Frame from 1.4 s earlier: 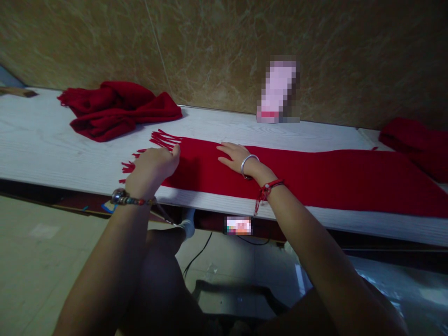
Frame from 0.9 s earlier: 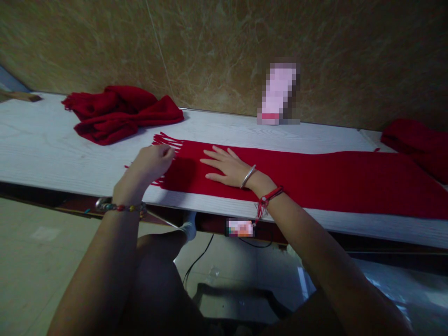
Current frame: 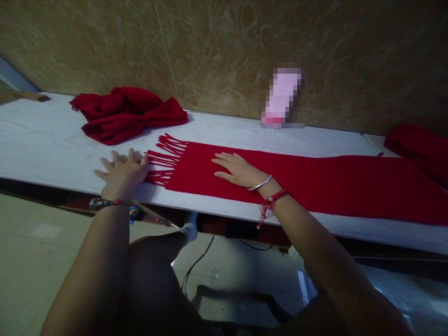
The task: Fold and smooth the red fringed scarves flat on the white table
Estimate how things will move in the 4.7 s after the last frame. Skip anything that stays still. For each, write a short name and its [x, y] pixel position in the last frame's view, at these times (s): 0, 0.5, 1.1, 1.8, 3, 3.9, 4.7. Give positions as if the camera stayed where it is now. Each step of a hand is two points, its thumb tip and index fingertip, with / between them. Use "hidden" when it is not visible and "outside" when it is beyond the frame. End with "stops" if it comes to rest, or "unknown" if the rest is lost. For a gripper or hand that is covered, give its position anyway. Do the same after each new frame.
red fringed scarf: [298, 182] [297, 183] [298, 184] [294, 180] [286, 177] [281, 175] [275, 175]
left hand: [153, 153]/[136, 149] [150, 172]/[153, 171] [124, 162]/[124, 162] [181, 176]/[175, 163] [250, 170]/[248, 156] [261, 154]/[260, 154] [263, 151]/[264, 152]
right hand: [214, 175]/[208, 162] [215, 175]/[209, 162] [216, 173]/[210, 162] [218, 175]/[213, 159] [282, 207]/[272, 196] [273, 198]/[265, 196] [280, 195]/[275, 205]

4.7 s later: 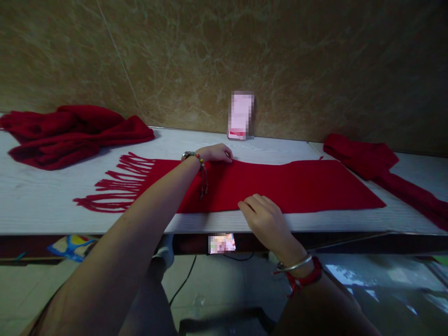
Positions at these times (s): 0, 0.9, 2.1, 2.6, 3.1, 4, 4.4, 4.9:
red fringed scarf: [242, 184] [320, 196] [223, 170] [222, 170] [222, 170] [221, 170] [226, 173] [229, 176]
left hand: [230, 162]/[232, 163] [345, 176]/[339, 165] [209, 196]/[214, 177] [207, 193]/[212, 181] [187, 183]/[208, 172] [183, 198]/[210, 188] [221, 166]/[225, 157] [227, 160]/[225, 151]
right hand: [244, 203]/[242, 213] [386, 205]/[384, 203] [272, 173]/[264, 170] [268, 189]/[257, 179] [255, 185]/[242, 179] [259, 194]/[244, 190] [261, 174]/[253, 170] [243, 162]/[240, 154]

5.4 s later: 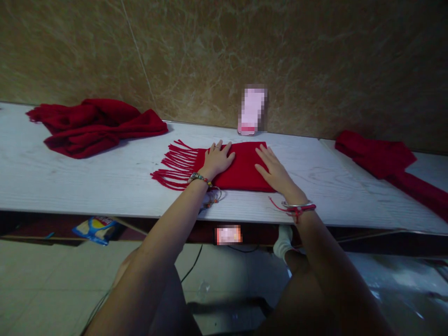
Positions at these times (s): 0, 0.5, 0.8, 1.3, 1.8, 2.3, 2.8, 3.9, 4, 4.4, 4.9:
red fringed scarf: [238, 168] [226, 167] [230, 166] [237, 161] [237, 159] [250, 171] [241, 171] [234, 160] [234, 167] [229, 167] [234, 169]
left hand: [235, 153]/[230, 143] [196, 155]/[191, 149] [188, 157]/[180, 152] [241, 178]/[240, 163] [245, 174]/[238, 161] [226, 155]/[229, 147] [225, 172]/[226, 172] [235, 171]/[227, 176] [227, 161]/[224, 165] [215, 165]/[212, 154] [220, 175]/[227, 165]
right hand: [256, 164]/[253, 150] [256, 169]/[250, 159] [263, 172]/[256, 160] [273, 178]/[268, 163] [261, 177]/[256, 165] [260, 176]/[261, 164] [252, 176]/[245, 163] [249, 175]/[238, 163] [246, 175]/[238, 163] [240, 189]/[245, 171] [289, 182]/[271, 170]

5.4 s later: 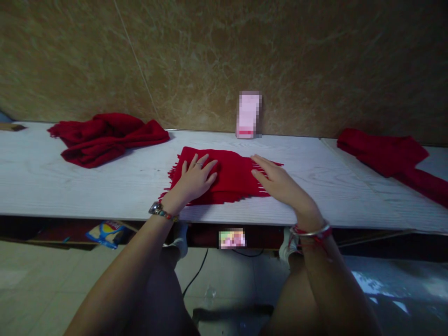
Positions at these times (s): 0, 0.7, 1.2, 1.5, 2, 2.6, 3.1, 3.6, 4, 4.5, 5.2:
red fringed scarf: [225, 175] [224, 175] [225, 176] [226, 175] [257, 178] [263, 177] [234, 180] [218, 180] [219, 180] stops
left hand: [214, 174]/[215, 162] [187, 151]/[189, 148] [187, 148]/[192, 135] [192, 153]/[192, 137] [211, 174]/[213, 160] [217, 175]/[215, 164] [153, 171]/[160, 164] [159, 166]/[162, 159] [209, 182]/[209, 170] [213, 181]/[212, 170] [214, 182]/[212, 170]
right hand: [253, 172]/[247, 157] [267, 185]/[261, 173] [259, 186]/[251, 174] [269, 186]/[261, 175] [329, 188]/[316, 180] [289, 185]/[283, 175] [282, 189]/[275, 177] [262, 185]/[257, 173] [256, 191]/[249, 179] [295, 185]/[292, 174] [290, 188]/[283, 177]

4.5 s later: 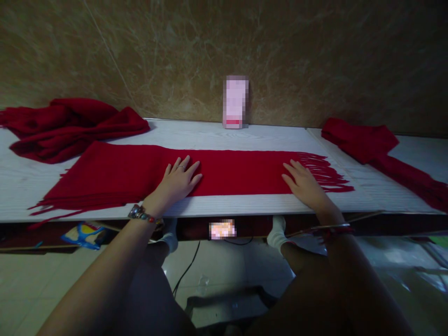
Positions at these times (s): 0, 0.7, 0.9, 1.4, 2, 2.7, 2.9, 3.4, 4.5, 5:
left hand: [199, 173]/[198, 163] [201, 175]/[198, 163] [203, 173]/[197, 162] [211, 176]/[209, 164] [211, 176]/[208, 162] [199, 177]/[197, 165] [205, 170]/[201, 159] [224, 164]/[219, 155] [199, 162]/[199, 151] [181, 156]/[175, 154]
right hand: [282, 175]/[278, 164] [276, 178]/[270, 167] [289, 173]/[286, 161] [242, 183]/[233, 171] [272, 174]/[268, 163] [287, 175]/[283, 166] [293, 168]/[288, 160] [241, 168]/[237, 158] [281, 164]/[275, 156] [262, 158]/[255, 152]

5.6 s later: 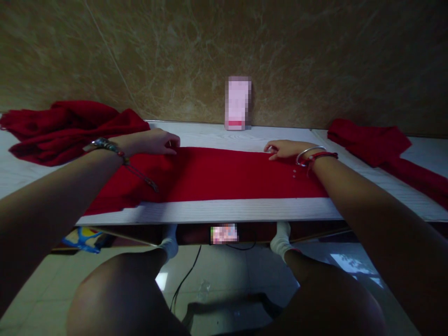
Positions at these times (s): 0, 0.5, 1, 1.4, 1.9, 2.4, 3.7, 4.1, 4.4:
red fringed scarf: [209, 175] [207, 174] [208, 172] [207, 184] [206, 184] [206, 186] [200, 183] stops
left hand: [174, 154]/[175, 153] [168, 157]/[172, 153] [159, 144]/[151, 145] [147, 181]/[156, 179] [145, 186]/[154, 186] [191, 195]/[191, 187] [241, 194]/[242, 178] [243, 200]/[242, 179] [242, 199]/[243, 181]
right hand: [268, 159]/[263, 154] [277, 158]/[276, 157] [305, 154]/[303, 156] [313, 185]/[304, 186] [320, 190]/[309, 190] [321, 194]/[307, 192] [345, 189]/[329, 186] [342, 193]/[328, 190] [339, 191]/[318, 186]

